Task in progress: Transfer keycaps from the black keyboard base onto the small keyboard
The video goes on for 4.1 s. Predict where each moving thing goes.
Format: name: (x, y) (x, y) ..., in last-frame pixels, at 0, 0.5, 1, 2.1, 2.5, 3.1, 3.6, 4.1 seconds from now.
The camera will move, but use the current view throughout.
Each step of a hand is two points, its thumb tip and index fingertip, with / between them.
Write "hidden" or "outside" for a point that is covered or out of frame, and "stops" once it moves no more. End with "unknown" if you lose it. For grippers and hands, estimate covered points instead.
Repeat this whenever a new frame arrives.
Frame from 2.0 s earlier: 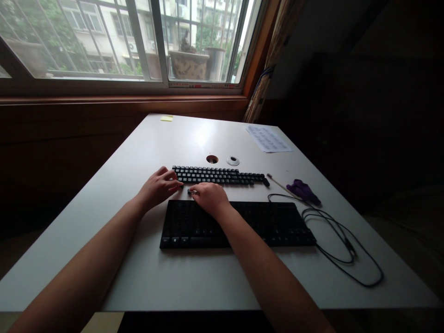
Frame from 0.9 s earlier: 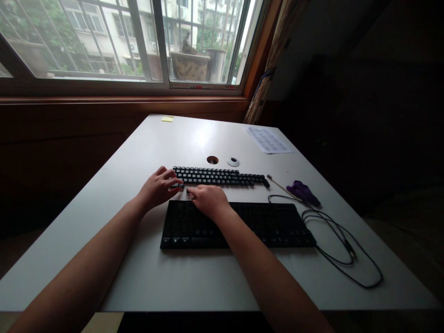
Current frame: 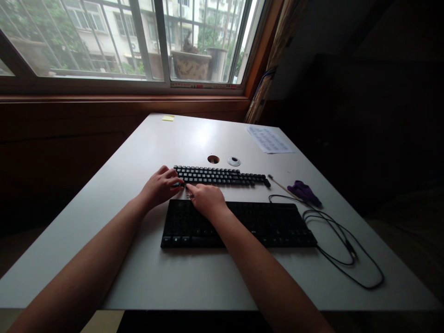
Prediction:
left hand: (181, 187)/(183, 184) (182, 187)/(183, 184) (181, 187)/(183, 184) (181, 187)/(183, 184) (181, 187)/(183, 182) (170, 173)/(170, 176) (171, 174)/(171, 176) (177, 180)/(177, 179)

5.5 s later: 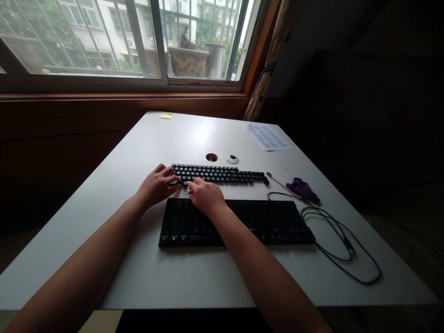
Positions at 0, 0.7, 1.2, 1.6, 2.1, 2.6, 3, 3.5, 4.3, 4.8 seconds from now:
wire keycap puller: (189, 192) (189, 193) (198, 181) (209, 188) (201, 218) (206, 210) (208, 212) (213, 215) (223, 203) (223, 201)
left hand: (179, 185)/(180, 182) (176, 180)/(177, 178) (175, 179)/(176, 180) (177, 184)/(176, 186) (180, 188)/(175, 193) (181, 191)/(177, 194) (180, 192)/(180, 194) (180, 192)/(182, 194) (197, 214)/(203, 206) (198, 210)/(203, 207)
right hand: (190, 192)/(187, 183) (191, 194)/(186, 183) (197, 180)/(195, 179) (203, 186)/(207, 198) (192, 213)/(199, 224) (198, 203)/(202, 213) (194, 211)/(204, 222) (201, 212)/(208, 224) (217, 195)/(216, 206) (221, 192)/(218, 202)

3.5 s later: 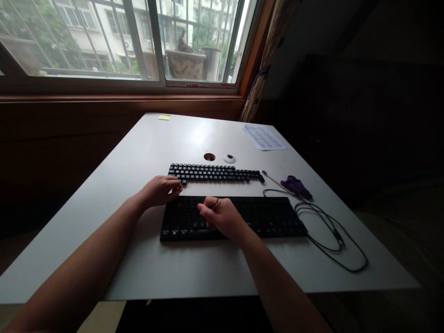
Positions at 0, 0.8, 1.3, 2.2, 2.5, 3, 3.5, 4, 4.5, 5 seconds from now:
wire keycap puller: (212, 211) (221, 199) (221, 198) (222, 197) (234, 197) (222, 201) (218, 203) hidden hidden hidden
black keycap: hidden hidden (202, 205) (202, 197) (201, 193) (202, 195) (201, 197) (195, 188) (193, 186) (191, 186)
left hand: (180, 191)/(181, 192) (197, 211)/(202, 203) (197, 207)/(202, 204) (199, 200)/(202, 195) (198, 199)/(199, 194) (199, 202)/(196, 197) (199, 202)/(195, 198) (162, 166)/(163, 168) (172, 177)/(173, 178) (176, 183)/(180, 182)
right hand: (200, 208)/(207, 219) (215, 192)/(215, 202) (219, 189)/(216, 198) (223, 186)/(219, 196) (228, 188)/(229, 203) (211, 199)/(208, 192) (207, 201)/(205, 196) (199, 191)/(197, 188) (194, 187)/(194, 185) (195, 187)/(192, 184)

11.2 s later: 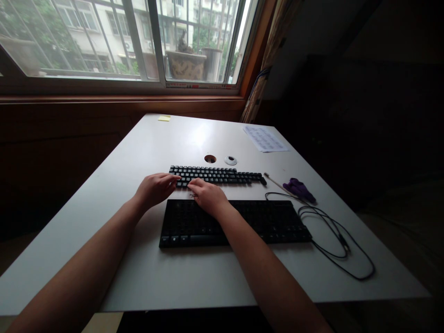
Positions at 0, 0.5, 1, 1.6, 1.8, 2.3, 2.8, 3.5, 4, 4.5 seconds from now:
wire keycap puller: (194, 194) (194, 194) (206, 181) (229, 191) (230, 195) (232, 197) (235, 198) (210, 219) (220, 212) (222, 205)
left hand: (174, 183)/(179, 180) (174, 183)/(180, 179) (174, 183)/(178, 181) (184, 194)/(189, 194) (185, 194)/(191, 193) (185, 195)/(191, 190) (184, 195)/(190, 191) (183, 195)/(181, 196) (184, 195)/(182, 196) (199, 216)/(209, 214)
right hand: (195, 195)/(187, 187) (196, 194)/(187, 185) (205, 178)/(200, 179) (228, 178)/(227, 191) (231, 188)/(229, 199) (231, 189)/(229, 200) (234, 189)/(232, 200) (198, 219)/(208, 227) (210, 204)/(213, 216) (224, 191)/(222, 202)

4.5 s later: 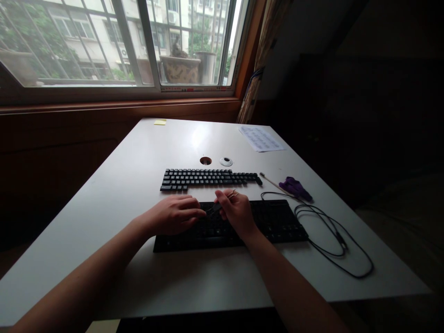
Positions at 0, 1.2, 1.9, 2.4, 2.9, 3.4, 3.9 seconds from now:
wire keycap puller: (217, 207) (214, 209) (238, 192) (221, 209) (220, 205) hidden hidden
black keycap: (207, 217) (202, 221) (199, 207) (199, 206) (202, 201) (193, 193) (194, 190)
left hand: (195, 219)/(204, 216) (195, 219)/(202, 215) (191, 211)/(199, 208) (191, 213)/(200, 207) (178, 198)/(182, 194) (145, 172)/(147, 167) (168, 185)/(174, 182)
right hand: (218, 193)/(217, 204) (213, 193)/(212, 205) (230, 189)/(223, 197) (204, 213)/(201, 206) (203, 206)/(202, 200) (195, 195)/(197, 193) (194, 193)/(197, 191)

